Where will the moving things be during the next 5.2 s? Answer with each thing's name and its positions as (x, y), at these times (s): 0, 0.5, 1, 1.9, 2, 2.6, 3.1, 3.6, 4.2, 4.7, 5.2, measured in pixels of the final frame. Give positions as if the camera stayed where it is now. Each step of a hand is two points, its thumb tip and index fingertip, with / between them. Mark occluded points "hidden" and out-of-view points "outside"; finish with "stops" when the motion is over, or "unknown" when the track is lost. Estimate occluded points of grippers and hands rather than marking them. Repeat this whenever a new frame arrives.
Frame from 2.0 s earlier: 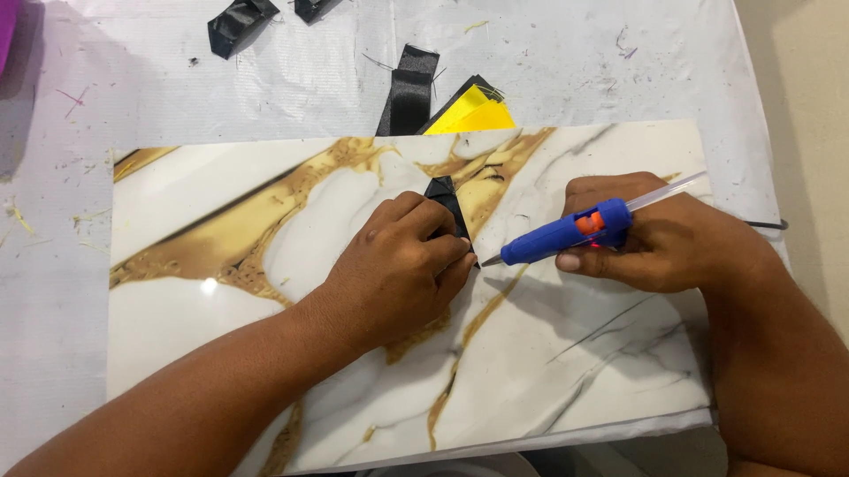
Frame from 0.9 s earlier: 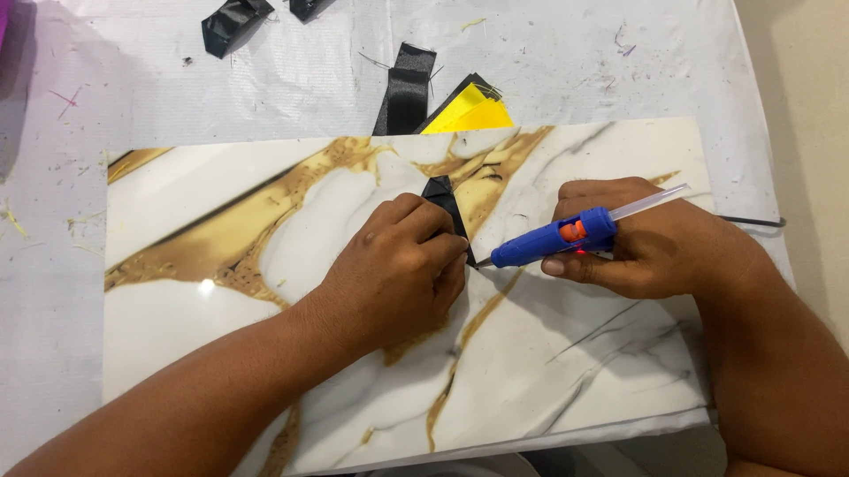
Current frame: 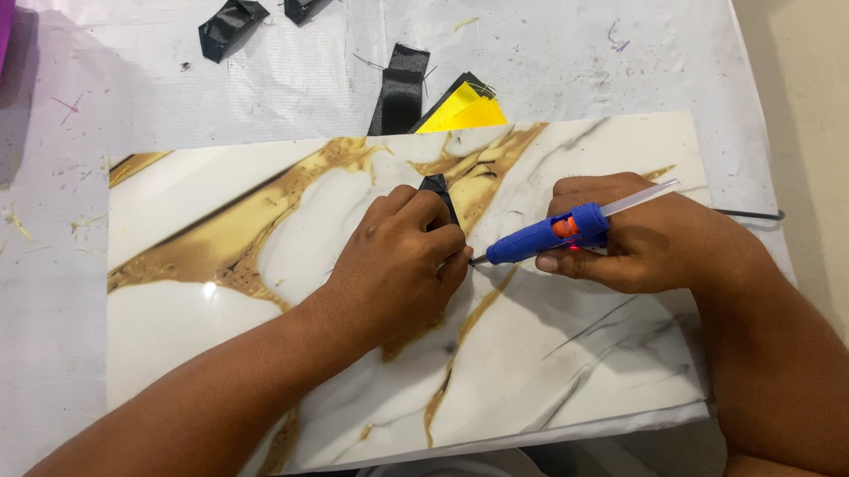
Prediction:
blue hot glue gun: (550, 235) (553, 234) (553, 234) (553, 234) (553, 233) (554, 235) (554, 236) (555, 236) (577, 214) (586, 204) (583, 203)
left hand: (466, 247)/(449, 256) (467, 242)/(448, 254) (467, 242)/(447, 254) (466, 245)/(448, 252) (467, 246)/(449, 253) (464, 247)/(449, 251) (454, 246)/(460, 244) (454, 276)/(465, 259) (459, 274)/(463, 263) (454, 274)/(453, 272) (470, 311)/(452, 276)
right hand: (544, 266)/(573, 249) (544, 270)/(559, 255) (548, 265)/(565, 249) (546, 267)/(575, 249) (546, 269)/(567, 256) (546, 270)/(565, 253) (549, 268)/(569, 253) (549, 267)/(569, 255) (571, 249)/(603, 242) (581, 233)/(592, 237) (579, 237)/(592, 233)

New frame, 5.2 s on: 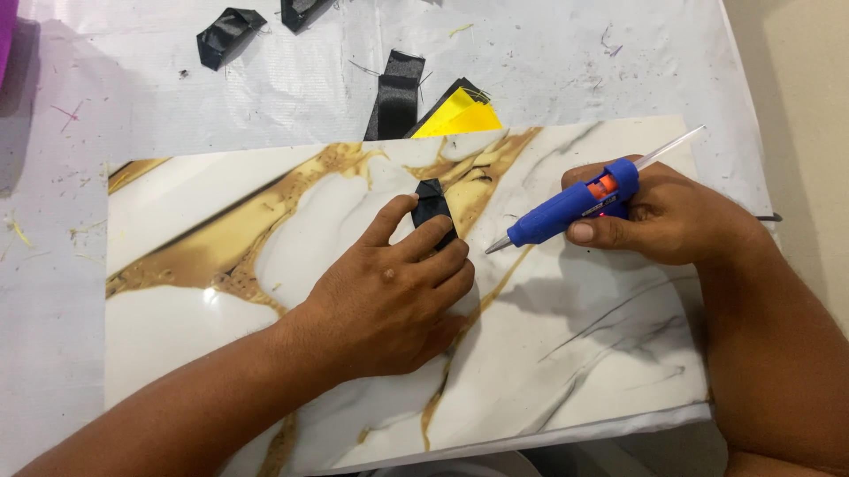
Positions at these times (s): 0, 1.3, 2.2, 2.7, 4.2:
blue hot glue gun: (577, 204) (573, 208) (577, 198) (558, 207) (544, 214)
left hand: (465, 313)/(447, 277) (455, 291)/(437, 285) (443, 316)/(438, 293) (455, 280)/(431, 276) (454, 283)/(432, 276)
right hand: (574, 238)/(586, 234) (566, 243)/(590, 241) (567, 244)/(563, 223) (541, 247)/(560, 232) (528, 247)/(563, 230)

